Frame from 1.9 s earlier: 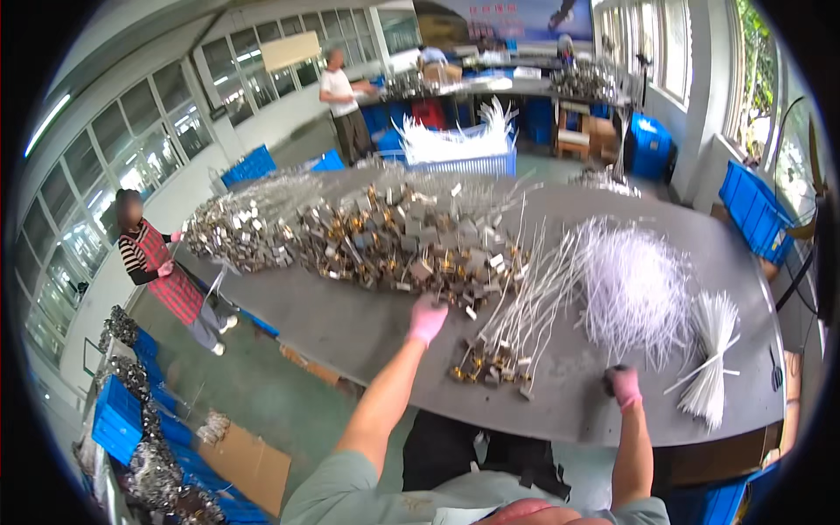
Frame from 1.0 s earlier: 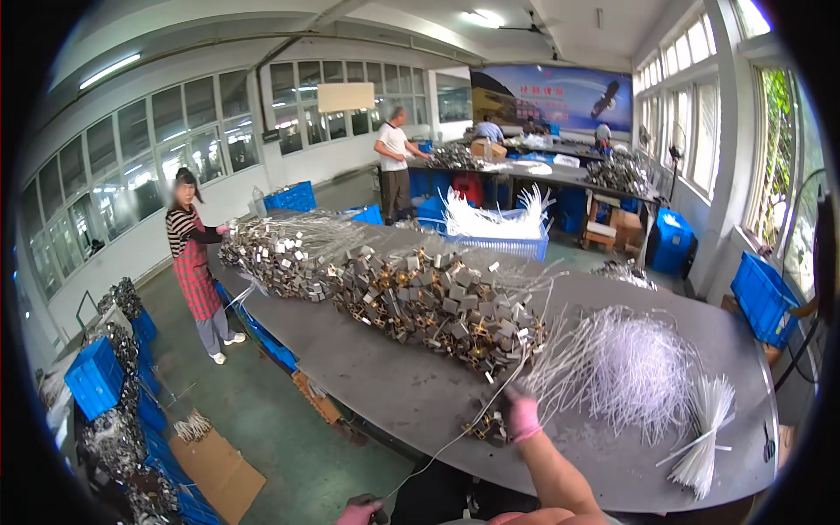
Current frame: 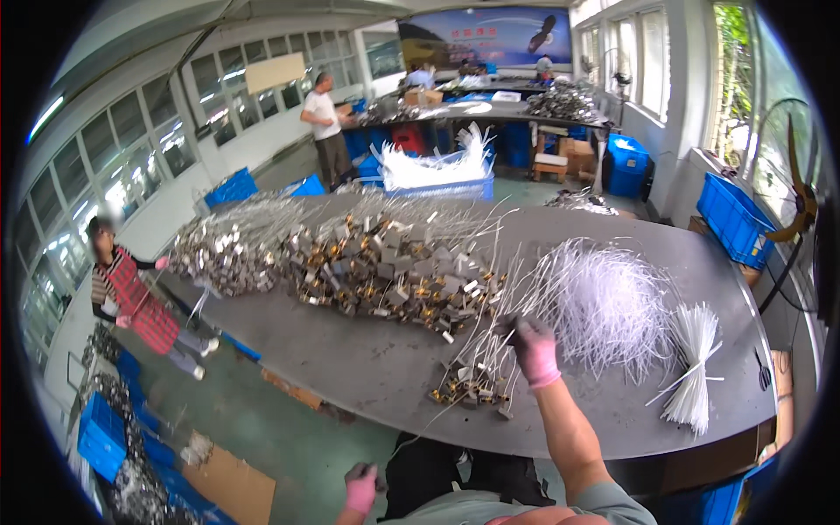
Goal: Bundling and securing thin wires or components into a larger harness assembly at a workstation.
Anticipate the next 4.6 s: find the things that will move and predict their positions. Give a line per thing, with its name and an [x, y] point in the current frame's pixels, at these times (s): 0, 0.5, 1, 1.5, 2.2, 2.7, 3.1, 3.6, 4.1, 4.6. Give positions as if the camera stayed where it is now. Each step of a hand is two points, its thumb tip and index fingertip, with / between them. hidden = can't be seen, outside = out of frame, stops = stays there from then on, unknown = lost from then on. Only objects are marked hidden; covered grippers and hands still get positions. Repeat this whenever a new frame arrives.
bundle of wires with square metal heads: [492, 344] [492, 344] [492, 344] [492, 344] [492, 344] [495, 355] [482, 364] [498, 333] [521, 309] [487, 296]
single wire with square metal head: [457, 396] [455, 360] [479, 351] [468, 342] hidden hidden hidden hidden hidden hidden
left hand: [373, 466]/[376, 473] [440, 406]/[445, 397] [459, 399]/[461, 383] [448, 370]/[442, 341] [471, 335]/[458, 325] [506, 361]/[493, 364] [486, 362]/[489, 356] [518, 346]/[526, 295] [508, 279]/[509, 258] [462, 263]/[460, 260]
right hand: [520, 320]/[506, 320] [465, 359]/[461, 361] [476, 352]/[471, 360] [491, 324]/[485, 334] [532, 347]/[534, 348] [481, 375]/[488, 368] [476, 387]/[478, 376] [527, 269]/[522, 245] [526, 329]/[546, 287] [659, 377]/[670, 387]

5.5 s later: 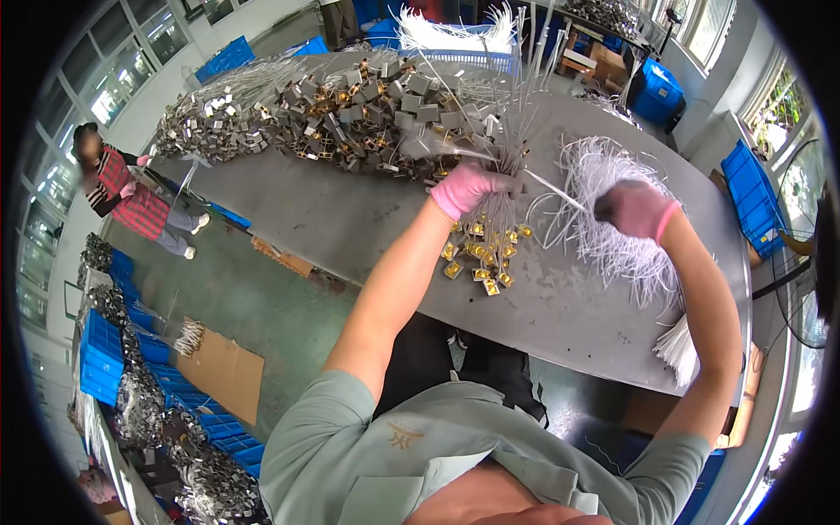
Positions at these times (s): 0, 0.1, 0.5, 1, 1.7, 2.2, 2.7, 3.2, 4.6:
bundle of wires with square metal heads: [503, 177] [505, 174] [532, 168] [524, 170] [533, 174] [530, 179] [531, 173] [530, 176] [519, 181]
white tie strip: [532, 176] [524, 170] [476, 199] [494, 159] [520, 150] [509, 176] [493, 164] [501, 161] [510, 177]
left hand: [514, 188]/[517, 176] [520, 184]/[522, 172] [518, 176]/[511, 148] [515, 159]/[527, 170] [520, 164]/[518, 163] [535, 178]/[531, 162] [517, 169]/[515, 169] [503, 154]/[505, 148] [454, 151]/[471, 161]
right hand: [607, 217]/[601, 216] [605, 242]/[602, 239] [477, 165]/[481, 155] [543, 132]/[529, 140] [533, 142]/[524, 131] [532, 177]/[506, 165] [540, 177]/[526, 149] [527, 199]/[529, 180] [552, 197]/[557, 195]

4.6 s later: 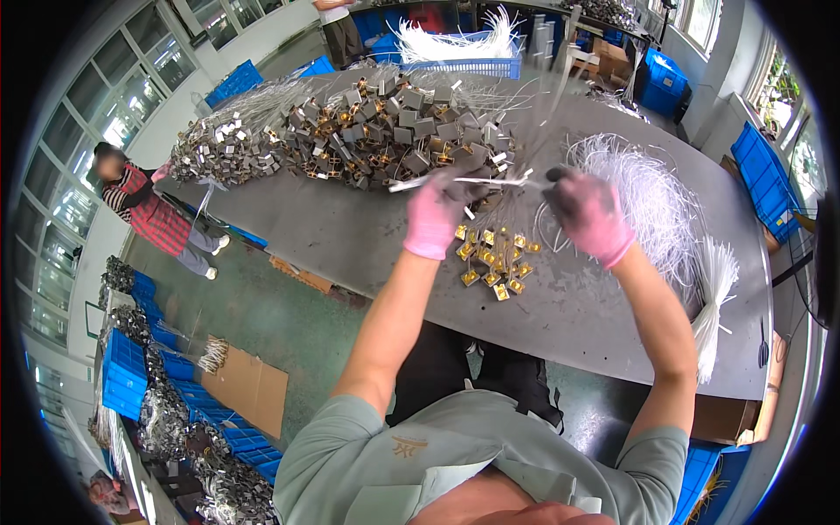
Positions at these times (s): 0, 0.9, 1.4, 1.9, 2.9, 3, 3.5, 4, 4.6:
bundle of wires with square metal heads: [514, 186] [497, 195] [494, 202] [495, 199] [497, 195] [493, 198] [587, 237] [667, 450] hidden
white tie strip: [505, 182] [476, 194] [493, 202] [491, 200] [490, 196] [491, 199] hidden hidden hidden
left hand: [448, 162]/[466, 170] [499, 205]/[498, 195] [483, 206]/[480, 201] [486, 208]/[475, 188] [483, 206]/[481, 196] [470, 207]/[469, 201] [512, 256]/[513, 251] [537, 283]/[540, 277] [533, 297]/[528, 293]
right hand: [549, 199]/[554, 197] [510, 216]/[468, 184] [512, 225]/[507, 218] [523, 224]/[521, 217] [503, 211]/[506, 201] [531, 192]/[534, 187] [576, 203]/[570, 191] [695, 416]/[690, 406] [623, 519]/[620, 520]

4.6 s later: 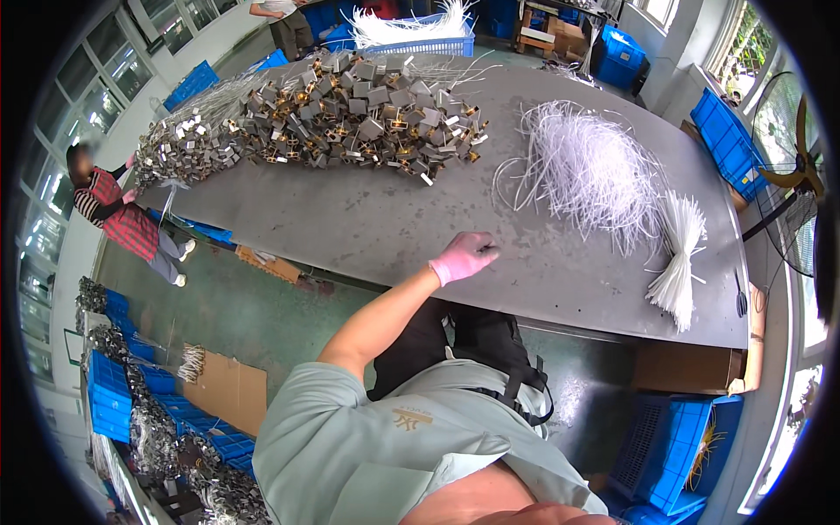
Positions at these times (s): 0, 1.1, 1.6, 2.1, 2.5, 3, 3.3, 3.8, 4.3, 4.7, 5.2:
single wire with square metal head: hidden hidden [397, 153] [398, 173] [359, 216] [423, 258] [437, 247] [453, 232] [454, 233] [457, 217] [441, 204]
left hand: [498, 253]/[493, 251] [396, 164]/[383, 155] [403, 148]/[384, 145] [408, 188]/[407, 186] [349, 288]/[356, 293] [349, 346]/[356, 370] [367, 329]/[373, 322] [362, 329]/[359, 312] [371, 330]/[369, 313] [402, 298]/[405, 281] [417, 252]/[436, 252]
right hand: [625, 478]/[622, 480] [567, 212]/[573, 211] [525, 217]/[520, 219] [531, 198]/[518, 199] [489, 205]/[483, 207] [494, 205]/[487, 207] [527, 169]/[518, 167] [542, 156]/[534, 153] [509, 174]/[499, 174] [513, 158]/[501, 157] [434, 233]/[428, 235]

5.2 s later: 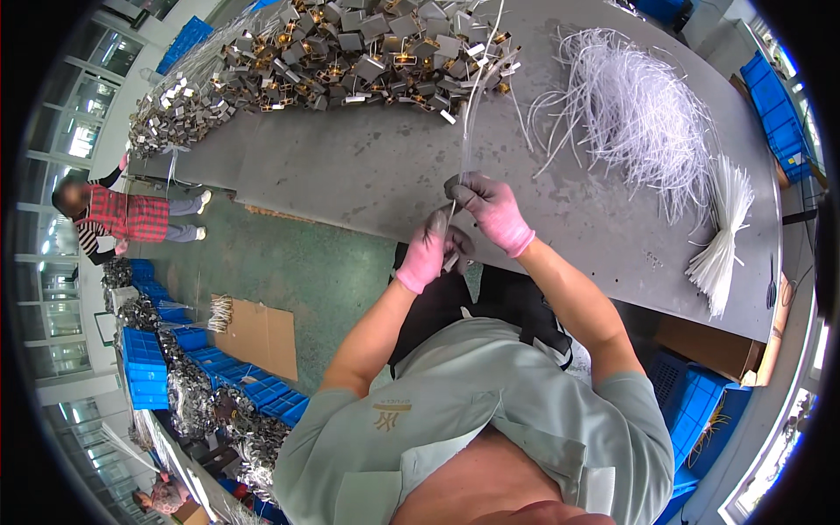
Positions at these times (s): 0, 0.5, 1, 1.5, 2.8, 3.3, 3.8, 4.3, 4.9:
single wire with square metal head: [466, 151] [488, 133] [497, 124] [521, 129] stops
single wire with square metal head: hidden hidden hidden hidden [436, 135] [396, 185] [456, 215] [472, 201] [479, 203]
left hand: [438, 212]/[461, 205] [434, 182]/[446, 183] [440, 187]/[442, 181] [466, 161]/[447, 134] [417, 161]/[420, 152] [358, 286]/[361, 300] [382, 324]/[376, 336] [373, 315]/[365, 329] [376, 307]/[369, 321]
right hand: [457, 190]/[451, 189] [487, 164]/[481, 161] [527, 133]/[529, 132] [574, 124]/[574, 133] [585, 185]/[583, 178] [533, 177]/[525, 168] [521, 120]/[512, 115] [560, 104]/[553, 100] [577, 103]/[566, 100]

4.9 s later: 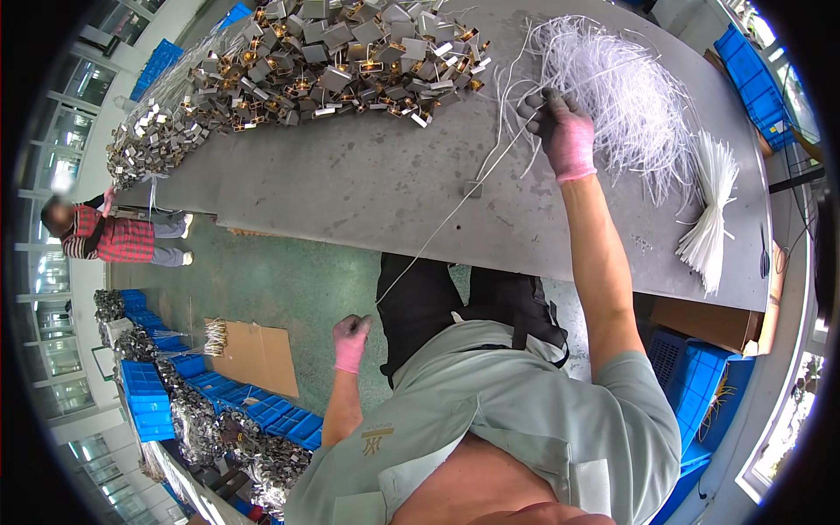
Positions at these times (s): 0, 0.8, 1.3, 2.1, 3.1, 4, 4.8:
single wire with square metal head: [459, 206] [458, 175] [496, 95] stops
single wire with square metal head: hidden hidden hidden [401, 154] [443, 218] [501, 222] [473, 213]
left hand: [367, 318]/[362, 332] [380, 269]/[384, 287] [432, 138]/[418, 120] [386, 215]/[382, 212] [359, 348]/[362, 357] [381, 321]/[381, 332] [388, 291]/[388, 311]
right hand: [551, 93]/[540, 91] [475, 149]/[471, 152] [511, 117]/[516, 111] [560, 183]/[561, 183] [589, 175]/[586, 170] [607, 140]/[596, 136] [558, 144]/[545, 142]

